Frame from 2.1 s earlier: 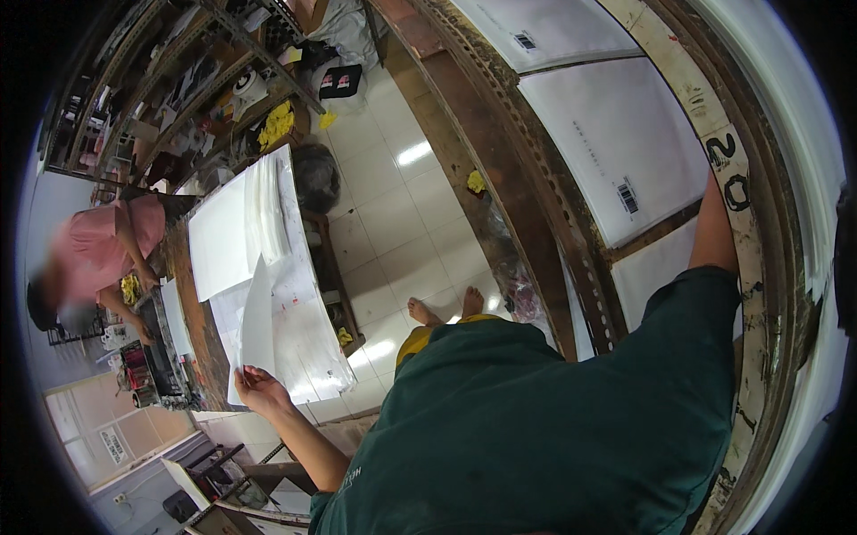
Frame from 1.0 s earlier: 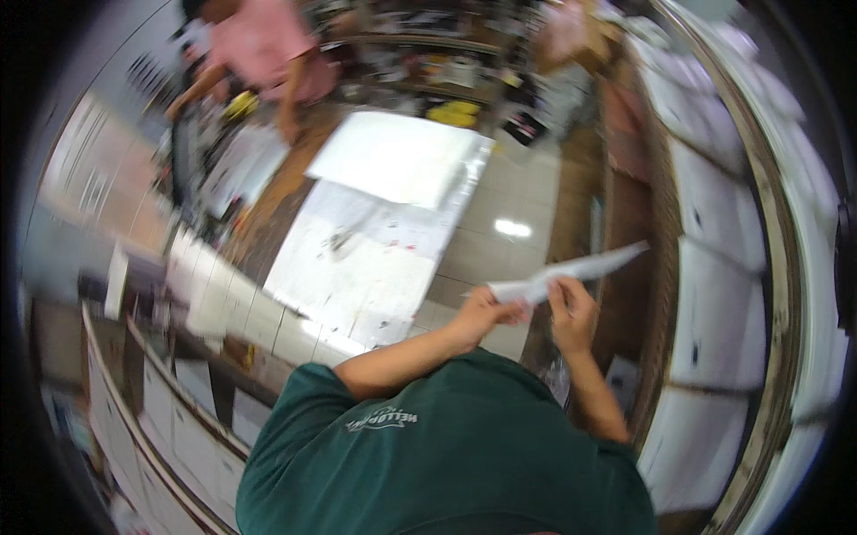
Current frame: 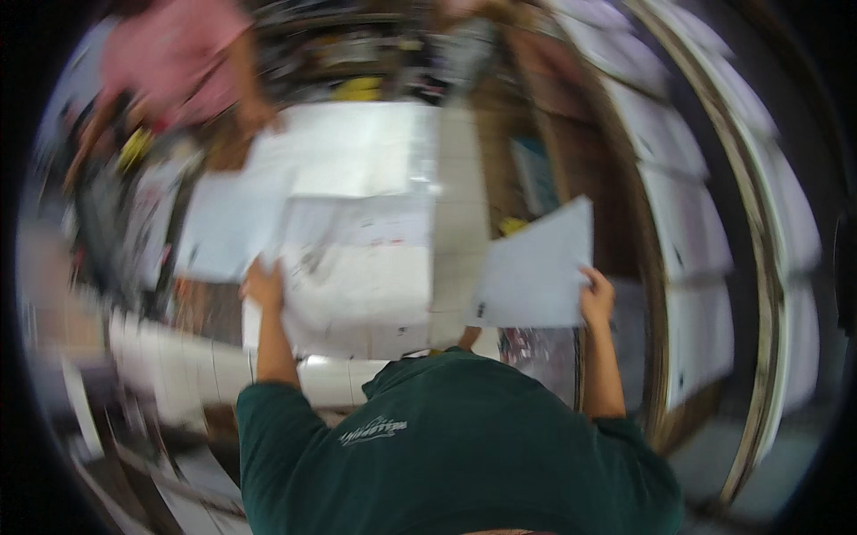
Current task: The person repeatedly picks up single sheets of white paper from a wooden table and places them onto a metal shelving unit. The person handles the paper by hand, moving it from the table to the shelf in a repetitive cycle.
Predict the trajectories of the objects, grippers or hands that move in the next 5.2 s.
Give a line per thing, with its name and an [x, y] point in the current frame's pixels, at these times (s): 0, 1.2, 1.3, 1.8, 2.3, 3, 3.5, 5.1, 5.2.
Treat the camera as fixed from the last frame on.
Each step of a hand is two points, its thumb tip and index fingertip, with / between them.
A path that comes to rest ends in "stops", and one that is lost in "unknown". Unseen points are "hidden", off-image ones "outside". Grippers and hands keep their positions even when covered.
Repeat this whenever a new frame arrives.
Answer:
white printed sheet: [538, 272] [677, 328] [678, 327] [679, 329] [694, 335] stops
white printed sheet: [234, 225] [558, 257] [568, 257] [589, 267] [621, 280] [689, 329] [492, 348] [491, 417] [490, 418]
left hand: [274, 262]/[251, 257] [438, 307]/[429, 299] [447, 308]/[438, 299] [466, 310]/[458, 300] [498, 305]/[489, 294] [548, 289]/[546, 284] [442, 323]/[434, 301] unknown
right hand: [586, 289]/[581, 267] [724, 329]/[725, 325] [723, 326]/[723, 323] [719, 319]/[720, 317] [701, 314]/[702, 313] [575, 301]/[561, 293] [553, 327]/[545, 321] [525, 414]/[527, 413] [525, 415]/[527, 413]

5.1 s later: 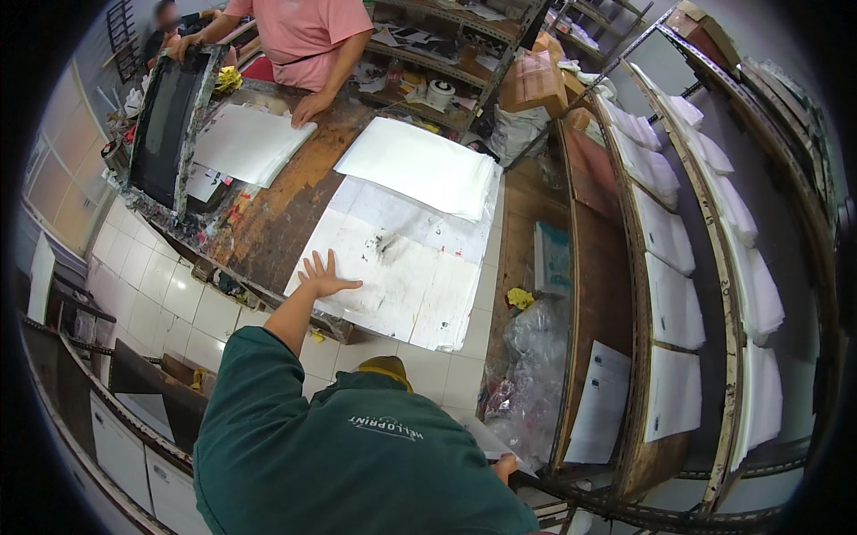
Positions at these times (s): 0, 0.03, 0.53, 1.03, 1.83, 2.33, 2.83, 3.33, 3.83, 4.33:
white printed sheet: [487, 439] [486, 439] [486, 446] [490, 445] [485, 453] [478, 446] [485, 431] [482, 412] [482, 391] [462, 389]
right hand: [507, 454]/[507, 455] [506, 455]/[507, 455] [503, 459]/[506, 457] [500, 451]/[505, 452] [487, 462]/[493, 460] [478, 458]/[488, 455] [489, 451]/[495, 446] [489, 443]/[495, 437] [486, 417]/[494, 415] [469, 435]/[480, 430]

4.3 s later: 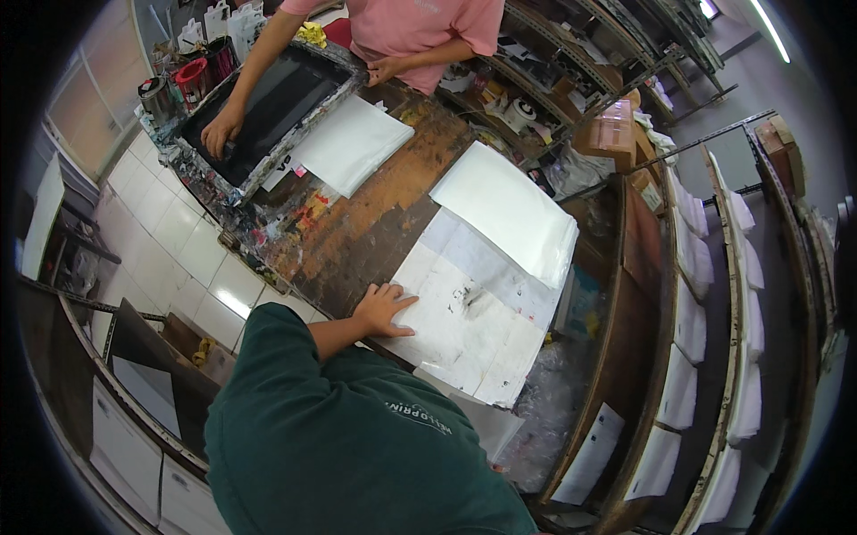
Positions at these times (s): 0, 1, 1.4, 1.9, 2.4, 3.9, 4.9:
white printed sheet: [487, 425] [481, 421] [478, 422] [455, 426] [452, 429] [483, 444] outside
white printed sheet: [351, 144] [351, 144] [351, 144] [351, 144] [351, 144] [429, 219] [577, 383]
left hand: [412, 333]/[415, 297] [412, 333]/[416, 299] [411, 332]/[415, 300] [386, 313]/[384, 310] [391, 305]/[389, 305] [435, 240]/[437, 246] [558, 378]/[555, 376]
right hand: [485, 468]/[495, 464] [481, 464]/[490, 460] [477, 463]/[487, 460] [473, 464]/[481, 463] [469, 473]/[478, 472] [551, 473]/[556, 461] unknown

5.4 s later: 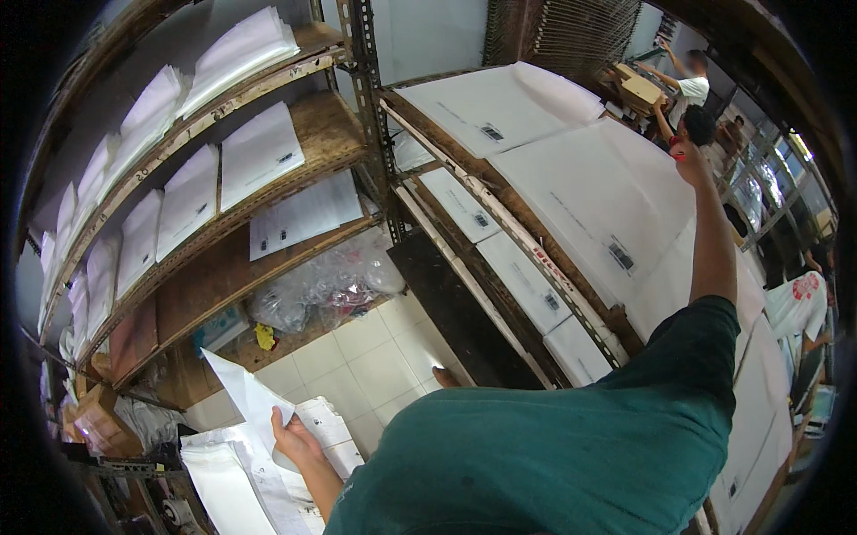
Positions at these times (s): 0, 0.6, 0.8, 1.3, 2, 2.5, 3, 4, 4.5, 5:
white printed sheet: [254, 404] [274, 382] [272, 366] [281, 441] [293, 359] [345, 172] [505, 108] [492, 106] stops
white printed sheet: hidden hidden hidden outside outside outside [252, 472] [247, 445] [260, 489] [336, 444]
left hand: [274, 408]/[275, 402] [291, 411]/[290, 393] [291, 395]/[290, 376] [336, 363]/[344, 349] outside outside/[297, 532] [255, 477]/[256, 472] [255, 450]/[257, 445] [294, 412]/[286, 404] [401, 505]/[389, 486]
right hand: [681, 157]/[671, 143] [509, 147]/[494, 132] [492, 138]/[482, 123] [311, 316]/[306, 307] [293, 257]/[284, 260] [394, 45]/[381, 49] [591, 74]/[579, 70] [515, 105]/[516, 93] [274, 311]/[268, 294] [380, 310]/[364, 302]

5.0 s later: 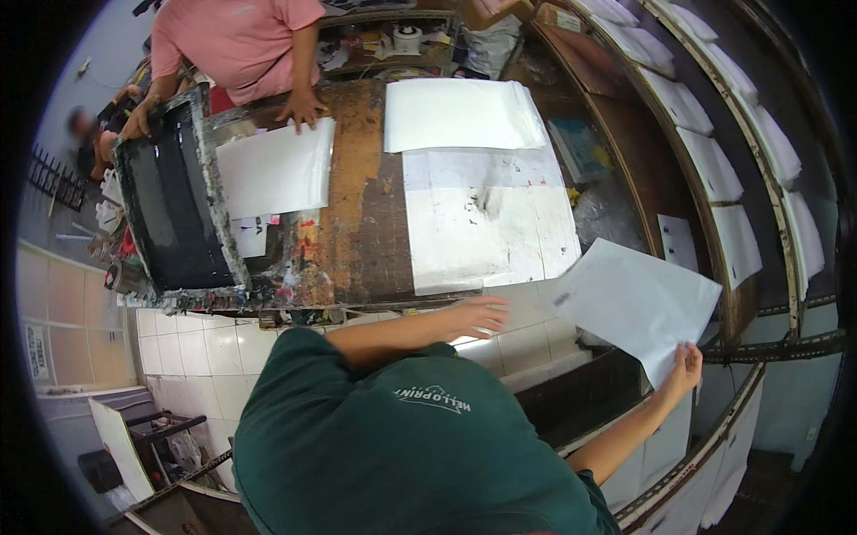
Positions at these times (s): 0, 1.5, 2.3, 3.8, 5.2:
white printed sheet: [640, 302] [637, 453] outside outside outside
white printed sheet: [274, 170] [391, 172] [465, 251] [589, 345] [533, 434]
white printed sheet: hidden [289, 201] [289, 201] [289, 201] [367, 198]
left hand: [498, 314]/[507, 305] [396, 196]/[401, 196] [477, 266]/[486, 266] [570, 359]/[586, 355] [384, 199]/[390, 203]
right hand: [677, 353]/[685, 343] [685, 507]/[712, 469] outside [616, 398]/[633, 388] [564, 462]/[596, 431]

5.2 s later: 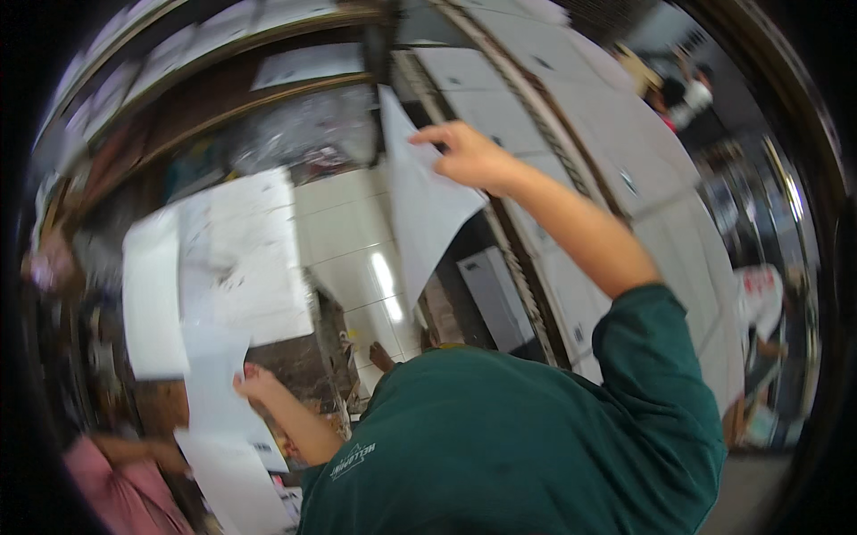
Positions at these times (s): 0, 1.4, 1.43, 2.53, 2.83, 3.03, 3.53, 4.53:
white printed sheet: [426, 201] [651, 254] [651, 255] [685, 280] stops
white printed sheet: [225, 391] [511, 472] [514, 471] [499, 476] [491, 467] [506, 433] [507, 366] [544, 363]
white printed sheet: [234, 484] [234, 484] [234, 484] [234, 484] [234, 484] [234, 484] [234, 484] [204, 441]
left hand: [234, 374]/[237, 368] [355, 421]/[352, 383] [355, 421]/[352, 381] [402, 357]/[410, 317] [415, 359]/[428, 325] [433, 366]/[446, 340] [341, 389]/[355, 385] [215, 403]/[220, 391]
right hand: [454, 164]/[422, 136] [726, 259]/[722, 244] [726, 259]/[722, 244] [466, 288]/[447, 279] [471, 312]/[445, 312] [490, 294]/[495, 255] [510, 275]/[505, 256] [571, 308]/[563, 286]

